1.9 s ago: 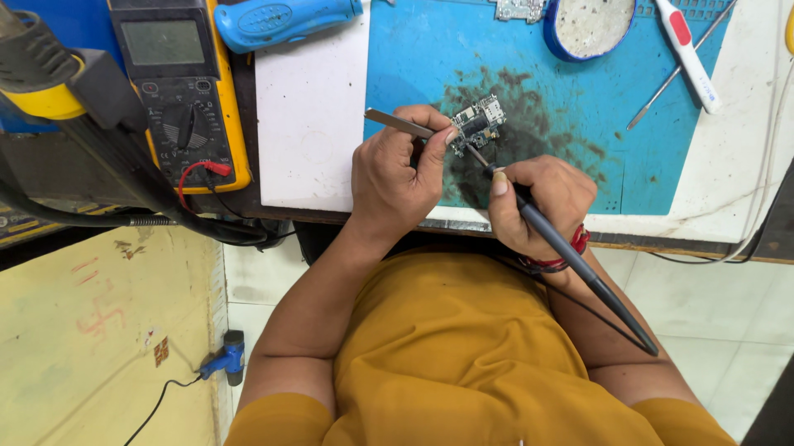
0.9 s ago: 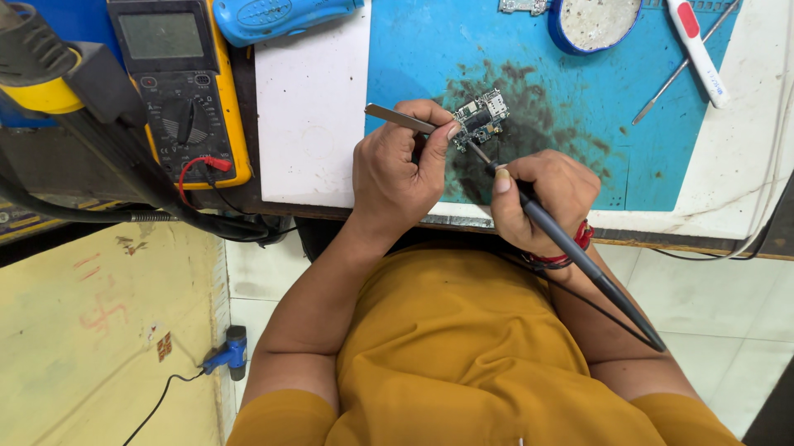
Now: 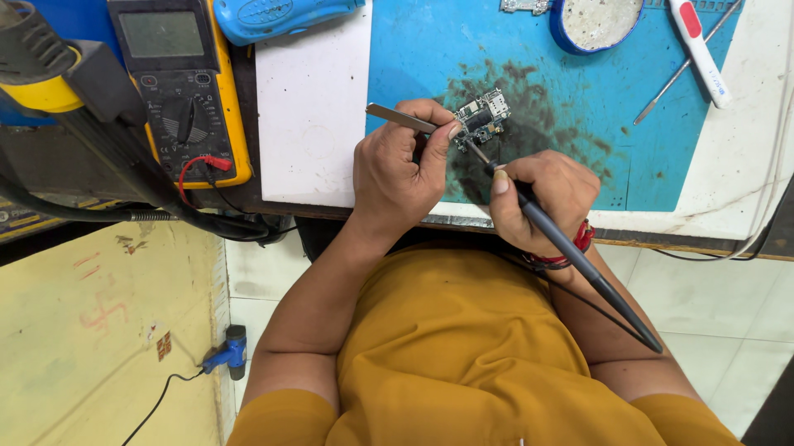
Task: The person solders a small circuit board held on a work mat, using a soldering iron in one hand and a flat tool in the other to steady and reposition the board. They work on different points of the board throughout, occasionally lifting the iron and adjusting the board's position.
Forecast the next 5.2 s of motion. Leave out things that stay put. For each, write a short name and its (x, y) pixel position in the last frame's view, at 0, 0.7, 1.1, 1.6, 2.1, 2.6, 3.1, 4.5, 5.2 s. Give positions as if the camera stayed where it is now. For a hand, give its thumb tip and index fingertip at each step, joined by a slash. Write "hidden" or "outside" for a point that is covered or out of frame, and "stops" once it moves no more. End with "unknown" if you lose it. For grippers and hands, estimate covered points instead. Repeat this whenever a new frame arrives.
dark grey soldering iron: (545, 224) (543, 223) (543, 222) (544, 223) (537, 192) (546, 220) (545, 220) (511, 189) (566, 211)
right hand: (500, 168)/(512, 174) (500, 168)/(512, 176) (499, 168)/(512, 175) (500, 168)/(511, 174) (501, 160)/(525, 143) (498, 169)/(511, 174) (496, 167)/(509, 173) (491, 149)/(491, 129) (515, 169)/(523, 172)

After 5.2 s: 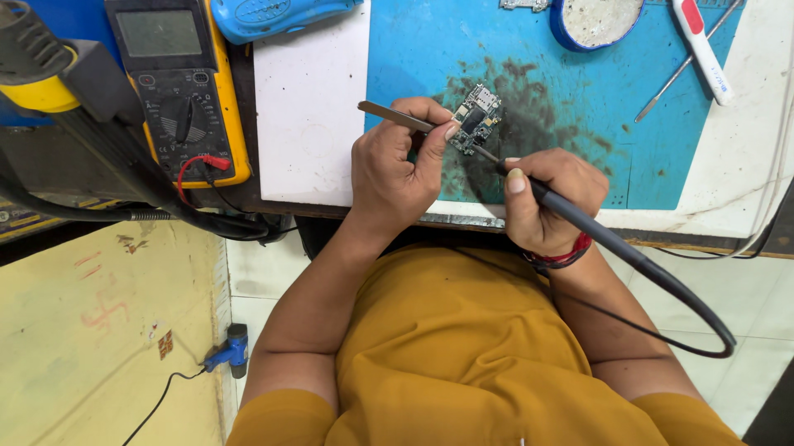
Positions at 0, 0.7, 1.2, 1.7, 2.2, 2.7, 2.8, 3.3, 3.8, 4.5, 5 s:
dark grey soldering iron: (567, 208) (560, 209) (556, 212) (556, 212) (556, 211) (554, 212) (555, 212) (554, 212) (553, 214) stops

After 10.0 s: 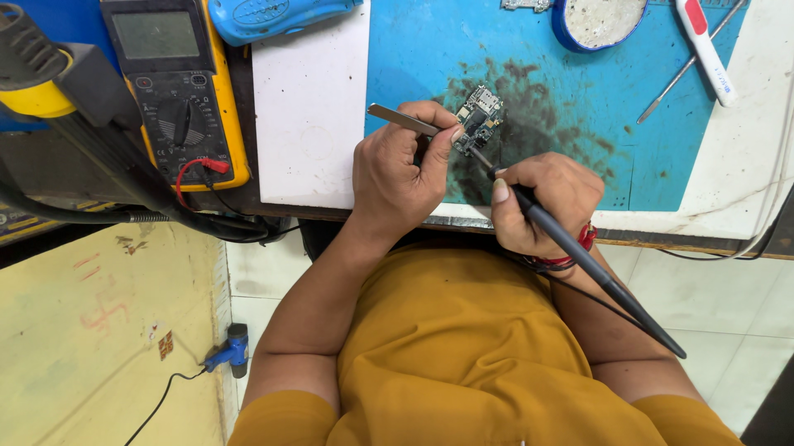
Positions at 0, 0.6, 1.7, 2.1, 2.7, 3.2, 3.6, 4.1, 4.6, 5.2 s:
small green circuit board: (478, 119) (475, 118) (477, 117) (477, 117) (464, 105) (461, 92) (459, 99) (459, 99) (463, 109) (467, 111)
dark grey soldering iron: (550, 225) (551, 221) (551, 221) (551, 221) (495, 153) (503, 147) (523, 161) (555, 165) (564, 192) (565, 199)
flat metal tweezers: (409, 123) (407, 122) (408, 121) (409, 119) (396, 94) (366, 93) (369, 143) (377, 149) (401, 131) (407, 136)
left hand: (457, 125)/(445, 123) (457, 124)/(445, 124) (458, 125)/(447, 123) (457, 125)/(446, 122) (447, 103)/(438, 96) (430, 95)/(419, 85) (420, 132)/(408, 118) (432, 139)/(429, 122) (452, 129)/(445, 125) (456, 132)/(449, 129)
right hand: (503, 178)/(512, 177) (504, 173)/(513, 173) (505, 173)/(516, 174) (506, 173)/(515, 174) (472, 132)/(485, 85) (483, 116)/(500, 80) (493, 117)/(517, 102) (510, 131)/(524, 118) (507, 150)/(510, 156) (507, 154)/(512, 161)

